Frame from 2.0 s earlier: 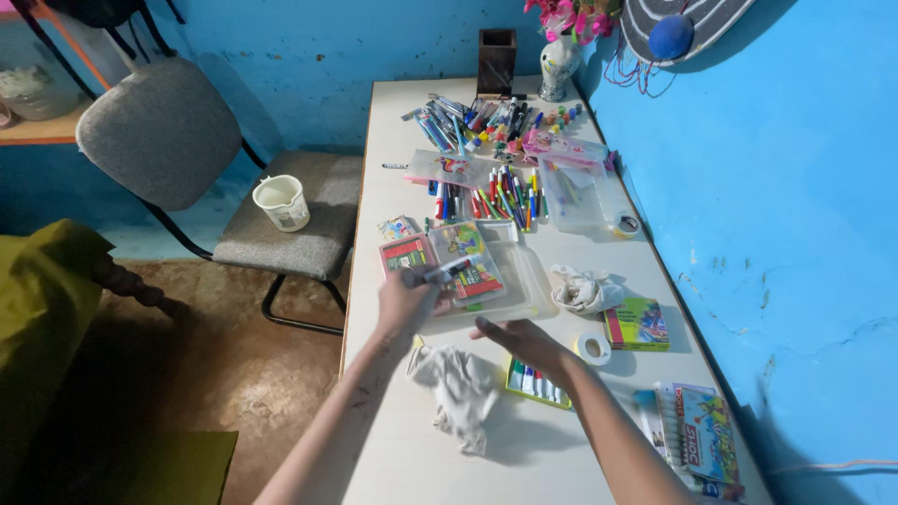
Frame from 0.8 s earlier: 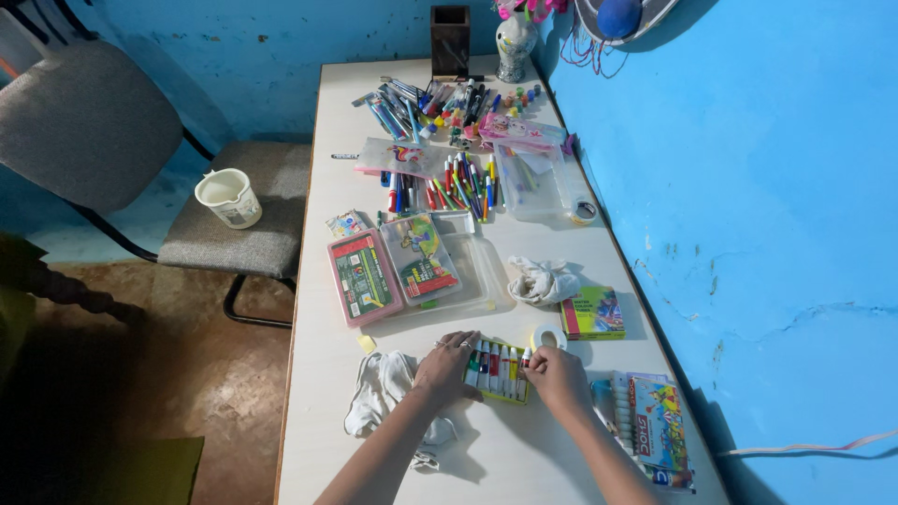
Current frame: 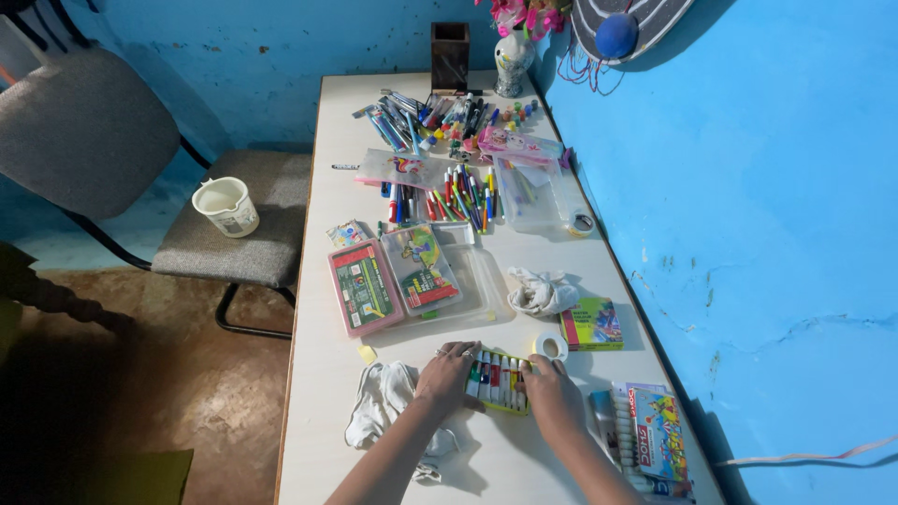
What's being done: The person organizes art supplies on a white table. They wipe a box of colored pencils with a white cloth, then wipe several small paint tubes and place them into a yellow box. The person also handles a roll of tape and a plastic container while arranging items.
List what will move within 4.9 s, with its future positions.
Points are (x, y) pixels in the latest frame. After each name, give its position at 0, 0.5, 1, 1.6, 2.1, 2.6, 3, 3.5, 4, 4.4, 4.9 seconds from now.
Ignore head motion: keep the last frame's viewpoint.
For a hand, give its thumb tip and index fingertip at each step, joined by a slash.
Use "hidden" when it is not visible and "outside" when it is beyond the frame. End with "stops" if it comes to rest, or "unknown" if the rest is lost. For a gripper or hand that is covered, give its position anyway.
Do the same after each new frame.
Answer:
yellow tray of paint tubes: (498, 382) (497, 377) (497, 385) (498, 378) (489, 375) (483, 376) (480, 366) (484, 366) hidden hidden hidden
yellow watercolour box: (591, 324) (591, 321) (616, 327) (450, 365) (434, 375) (444, 372) (454, 365) (473, 365) (455, 389) (466, 350) (476, 300)
small crumpled white cloth: (542, 292) (542, 292) (542, 292) (542, 292) (542, 292) (542, 292) (542, 292) (542, 292) (532, 290) (530, 290) (472, 280)
left hand: (477, 413)/(477, 343) (477, 412)/(469, 334) (496, 424)/(484, 334) (461, 406)/(438, 319) (439, 417)/(447, 337) (441, 415)/(458, 341) (457, 401)/(468, 331) (482, 409)/(483, 335) (466, 393)/(450, 355) (449, 331)/(431, 313) (455, 286)/(460, 275)
right hand: (520, 381)/(520, 368) (583, 332)/(622, 315) (643, 329)/(648, 328) (490, 361)/(490, 335) (498, 412)/(495, 345) (499, 410)/(486, 345) (479, 391)/(492, 316) (487, 342)/(502, 332) (534, 301)/(543, 273) (520, 310)/(530, 289) (485, 329)/(473, 285)

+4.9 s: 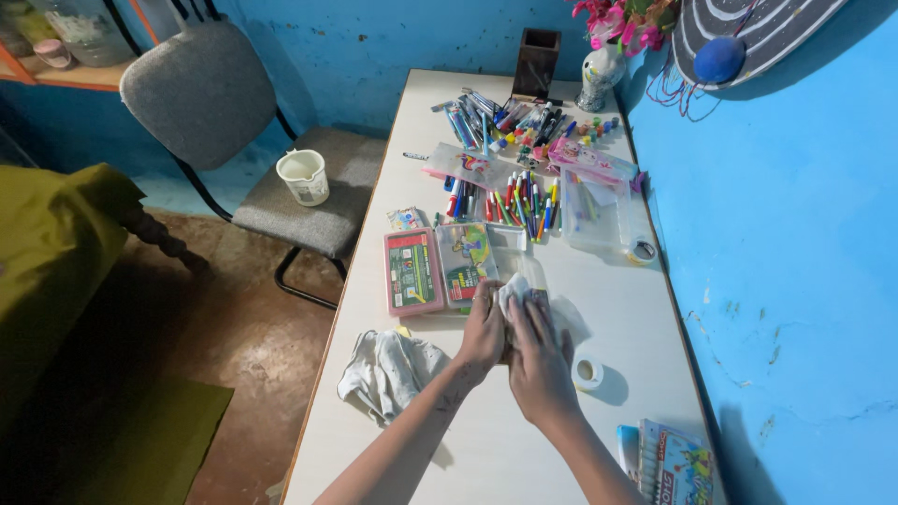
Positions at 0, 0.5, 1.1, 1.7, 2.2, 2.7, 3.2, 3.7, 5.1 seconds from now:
yellow watercolour box: (516, 320) (505, 309) (453, 328) (388, 324) (416, 302) (455, 285) (457, 283) (458, 282) (519, 312)
small crumpled white cloth: (516, 299) (524, 291) (567, 304) (571, 320) stops
large white cloth: (389, 375) (389, 375) (389, 375) (406, 373) (410, 304) (443, 270) (403, 283) (440, 289) (559, 376)
left hand: (497, 302)/(505, 292) (498, 283)/(525, 281) (425, 305)/(429, 306) (366, 301)/(359, 303) (384, 289)/(436, 278) (447, 266)/(477, 265) (424, 278)/(455, 268) (422, 263)/(466, 271) (518, 282)/(536, 289)
right hand: (520, 350)/(516, 304) (525, 328)/(525, 303) (564, 304)/(575, 299) (433, 379)/(439, 358) (450, 305)/(463, 271) (467, 282)/(467, 272) (442, 291)/(425, 275) (448, 301)/(450, 284) (578, 365)/(570, 357)

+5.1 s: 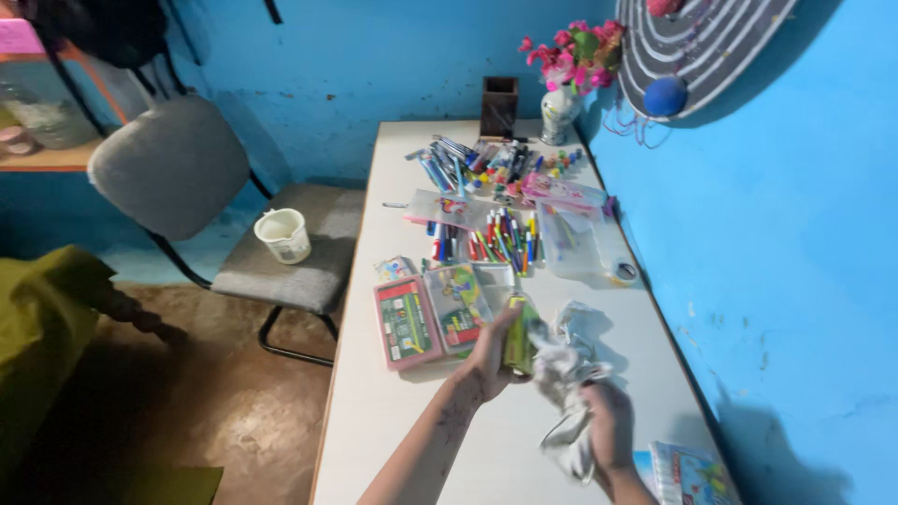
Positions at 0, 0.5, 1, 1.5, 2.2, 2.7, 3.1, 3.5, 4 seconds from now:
yellow watercolour box: (518, 335) (626, 352) (636, 358) stops
large white cloth: (568, 397) (740, 424) (732, 422) (761, 425) (552, 386) (516, 374) (537, 368) (492, 312) (452, 329)
blue DOMS colour box: (695, 477) (695, 477) outside (710, 472) (521, 352) (487, 320) (462, 315) (465, 340) (488, 332)
left hand: (514, 306)/(532, 310) (672, 384)/(652, 312) outside/(697, 473) (690, 439)/(682, 411) (475, 302)/(504, 301) (421, 296)/(485, 263) (423, 271)/(464, 250) (433, 289)/(491, 293) (427, 300)/(468, 285)
right hand: (582, 381)/(573, 374) (762, 401)/(746, 401) (747, 402)/(736, 411) (786, 399)/(751, 385) (545, 345)/(538, 331) (519, 340)/(532, 329) (523, 320)/(536, 318) (489, 308)/(492, 310) (466, 349)/(463, 330)

